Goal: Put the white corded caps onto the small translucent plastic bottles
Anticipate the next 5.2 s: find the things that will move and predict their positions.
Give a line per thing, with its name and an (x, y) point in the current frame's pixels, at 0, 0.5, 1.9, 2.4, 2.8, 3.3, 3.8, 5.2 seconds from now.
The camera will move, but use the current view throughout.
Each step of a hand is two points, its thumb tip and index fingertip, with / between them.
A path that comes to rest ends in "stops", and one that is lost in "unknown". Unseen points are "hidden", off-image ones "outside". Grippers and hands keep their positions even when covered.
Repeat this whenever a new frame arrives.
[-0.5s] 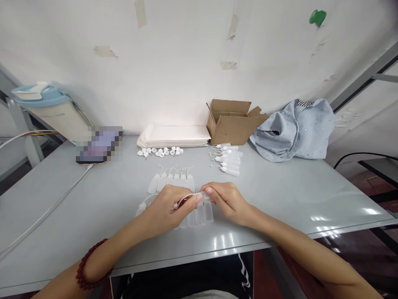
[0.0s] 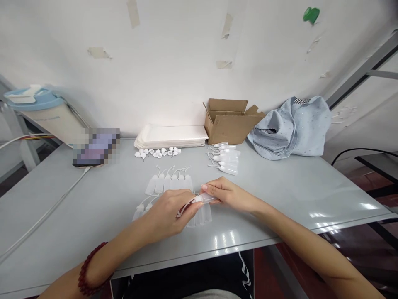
small translucent plastic bottle: (208, 198) (224, 164) (227, 166) stops
small translucent plastic bottle: (207, 213) (207, 213) (206, 212) (207, 202) (203, 195) (200, 198) stops
white bottle cap: (198, 199) (215, 163) (219, 165) stops
white bottle cap: hidden hidden (149, 160) (146, 167) (187, 181) (195, 189) (192, 188) (192, 187)
left hand: (198, 203)/(186, 216) (150, 162)/(153, 160) (142, 166)/(152, 162) (146, 169)/(152, 167) (189, 182)/(188, 178) (197, 193)/(196, 187) (192, 191)/(193, 184) (194, 189)/(193, 192)
right hand: (200, 185)/(214, 201) (219, 161)/(216, 158) (208, 208)/(218, 215) (211, 203)/(225, 205) (207, 199)/(209, 204) (201, 205)/(202, 210) (202, 197)/(197, 192) (203, 193)/(205, 191)

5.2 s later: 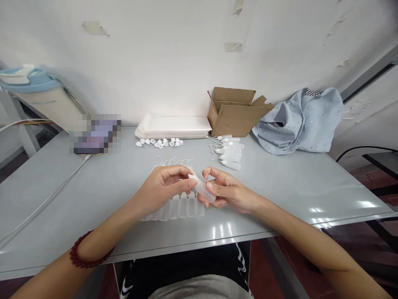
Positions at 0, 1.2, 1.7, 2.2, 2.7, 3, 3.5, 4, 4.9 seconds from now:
small translucent plastic bottle: (205, 190) (204, 189) (205, 186) (205, 185) (205, 185) (208, 186) (210, 189) (209, 182) (206, 183)
white bottle cap: (194, 179) (195, 183) (195, 181) (194, 183) (196, 184) (197, 185) (200, 189) (197, 182) (197, 183)
left hand: (196, 181)/(195, 183) (195, 179)/(197, 187) (196, 184)/(201, 183) (196, 185)/(200, 185) (197, 183)/(196, 191) (198, 184)/(198, 187) (199, 192)/(193, 201) (197, 182)/(190, 199) (199, 186)/(193, 195)
right hand: (206, 185)/(207, 183) (204, 185)/(208, 181) (204, 182)/(208, 179) (204, 181)/(208, 178) (206, 177)/(208, 179) (206, 174)/(209, 179) (207, 173)/(210, 179) (205, 185)/(205, 181) (208, 174)/(211, 183)

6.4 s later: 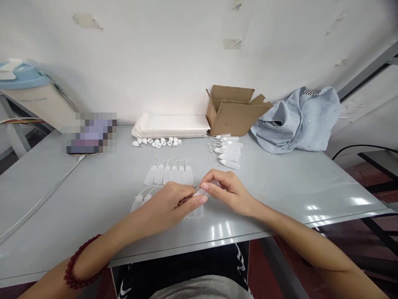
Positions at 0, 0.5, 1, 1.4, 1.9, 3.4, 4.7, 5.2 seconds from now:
small translucent plastic bottle: (205, 190) (207, 191) (208, 185) (240, 141) (237, 146) stops
small translucent plastic bottle: (199, 210) (199, 210) (199, 210) (199, 210) (199, 210) (201, 207) (205, 184) (208, 183)
white bottle cap: (198, 194) (198, 194) (199, 188) (231, 140) (226, 144) hidden hidden hidden
white bottle cap: hidden hidden hidden (135, 144) (141, 148) (181, 168) (194, 177) (195, 178)
left hand: (205, 196)/(185, 212) (204, 199)/(191, 204) (197, 189)/(194, 188) (134, 145)/(138, 139) (142, 150)/(145, 147) (186, 171)/(185, 165) (198, 178)/(195, 175) (196, 173)/(193, 175)
right hand: (201, 186)/(204, 193) (202, 185)/(207, 193) (204, 173)/(213, 185) (232, 140)/(234, 140) (231, 145)/(232, 143) (202, 204)/(219, 207) (200, 188)/(206, 185) (201, 184)/(205, 180)

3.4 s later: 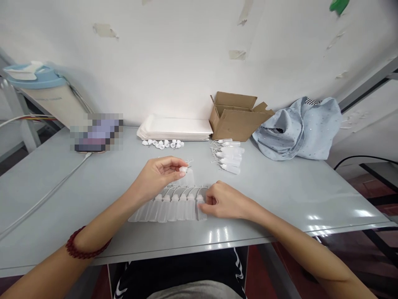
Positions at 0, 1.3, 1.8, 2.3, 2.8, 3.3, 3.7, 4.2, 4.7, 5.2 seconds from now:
small translucent plastic bottle: (201, 208) (206, 186) (208, 185) (206, 181) (205, 183) (208, 182) (208, 182) (207, 184) (208, 182) (205, 186)
white bottle cap: (183, 169) (195, 179) (196, 180) (195, 180) (194, 182) (196, 182) (197, 181) (196, 182) (195, 181) (196, 185)
left hand: (188, 172)/(187, 167) (199, 180)/(196, 177) (197, 175)/(194, 177) (199, 179)/(196, 190) (197, 176)/(195, 192) (197, 185)/(198, 182) (197, 182)/(195, 192) (197, 183)/(192, 197) (197, 183)/(195, 190) (198, 184)/(190, 201)
right hand: (202, 206)/(218, 210) (201, 190)/(206, 187) (201, 186)/(206, 183) (209, 181)/(207, 180) (207, 183)/(207, 182) (207, 182)/(209, 183) (207, 181)/(209, 182) (204, 185)/(206, 182) (201, 188)/(203, 180) (202, 189)/(199, 185)

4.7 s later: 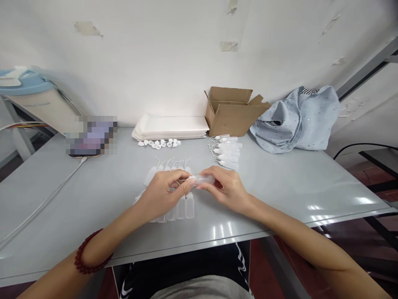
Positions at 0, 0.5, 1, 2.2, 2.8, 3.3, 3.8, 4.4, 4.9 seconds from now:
small translucent plastic bottle: (204, 179) (202, 184) (201, 183) (230, 150) stops
small translucent plastic bottle: (190, 207) (190, 207) (190, 207) (190, 207) (190, 206) (205, 198) (210, 197) (221, 204) (216, 194)
white bottle cap: (192, 179) (193, 183) (193, 182) (220, 146) hidden hidden hidden hidden hidden
white bottle cap: hidden hidden hidden hidden (176, 161) (188, 170) (188, 172) (186, 169) (184, 167)
left hand: (194, 181)/(193, 188) (195, 182)/(188, 199) (196, 184)/(190, 193) unknown
right hand: (198, 186)/(200, 178) (199, 187)/(196, 183) (200, 178)/(204, 192) (225, 146)/(224, 144) (190, 204)/(204, 208) (200, 202)/(217, 204) (196, 191)/(219, 196) (203, 156)/(210, 167) (198, 198)/(222, 201)

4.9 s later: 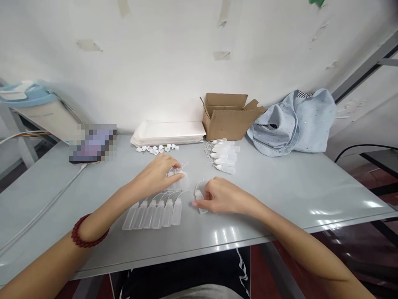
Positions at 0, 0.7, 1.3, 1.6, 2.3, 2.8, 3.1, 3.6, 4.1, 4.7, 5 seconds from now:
small translucent plastic bottle: (201, 202) (203, 195) (173, 187) (160, 191) (163, 190) (163, 190) (167, 188) (170, 188) (172, 184) (174, 187) (176, 186)
white bottle cap: (181, 173) (183, 173) (180, 171) (184, 174) (189, 182) stops
left hand: (183, 173)/(181, 171) (186, 176)/(183, 174) (182, 174)/(182, 173) (185, 176)/(188, 175) (190, 185)/(192, 188) (191, 182)/(191, 192) (191, 187)/(194, 189) (192, 186)/(193, 189) (195, 181)/(194, 188) (195, 185)/(192, 192) (194, 185)/(187, 202)
right hand: (194, 204)/(218, 207) (203, 194)/(214, 200) (197, 177)/(204, 184) (193, 186)/(194, 188) (196, 180)/(200, 192) (195, 177)/(206, 192) (196, 172)/(201, 192) (193, 173)/(207, 187) (193, 177)/(205, 191) (194, 175)/(207, 189) (196, 175)/(208, 190)

